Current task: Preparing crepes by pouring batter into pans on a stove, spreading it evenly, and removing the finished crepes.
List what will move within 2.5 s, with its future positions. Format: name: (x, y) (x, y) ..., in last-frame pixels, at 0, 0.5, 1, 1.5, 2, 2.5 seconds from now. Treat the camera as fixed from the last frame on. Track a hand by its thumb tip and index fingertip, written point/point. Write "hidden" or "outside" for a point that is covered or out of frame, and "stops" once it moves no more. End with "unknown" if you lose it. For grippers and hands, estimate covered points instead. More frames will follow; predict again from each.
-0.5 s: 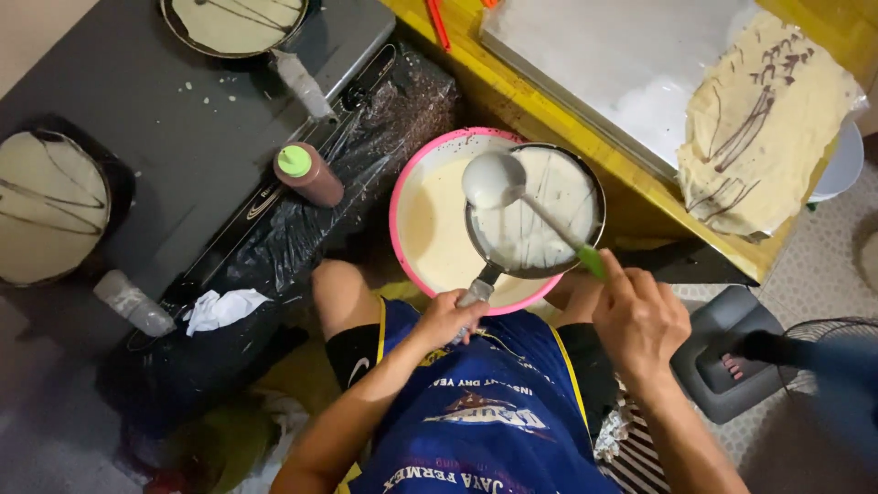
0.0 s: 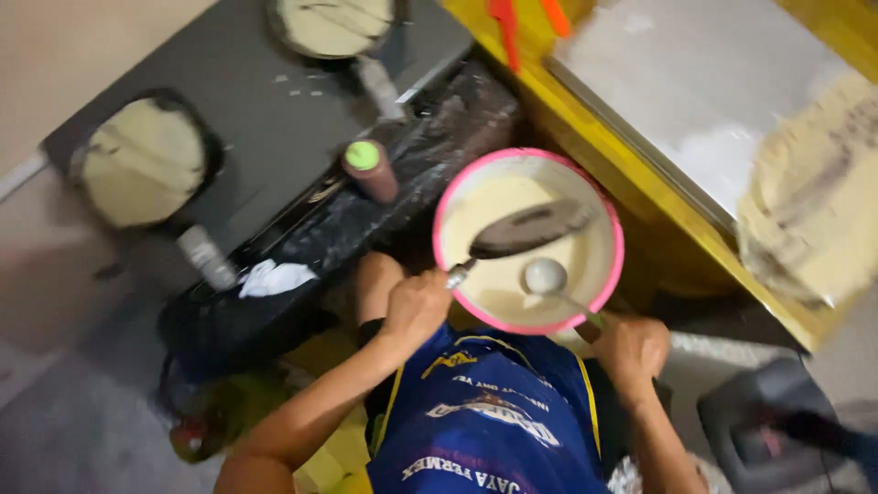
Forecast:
metal ladle with green handle: (565, 296) (563, 315) (569, 331) stops
small black crepe pan: (528, 229) (504, 216) (503, 178) outside (387, 14) (387, 14)
small black crepe pan: (333, 19) (333, 19) outside (621, 49) outside outside
crepe with chocolate drizzle: (333, 18) (333, 18) outside (617, 46) outside hidden
left hand: (450, 286)/(442, 282) (448, 274)/(447, 274) (481, 276)/(480, 289) (392, 80)/(404, 95) (457, 197)/(509, 226) (490, 289)/(500, 314)
right hand: (605, 334)/(604, 323) (581, 348)/(601, 337) (384, 71)/(372, 83) (659, 193)/(631, 185) (754, 369)/(797, 359) (850, 314)/outside

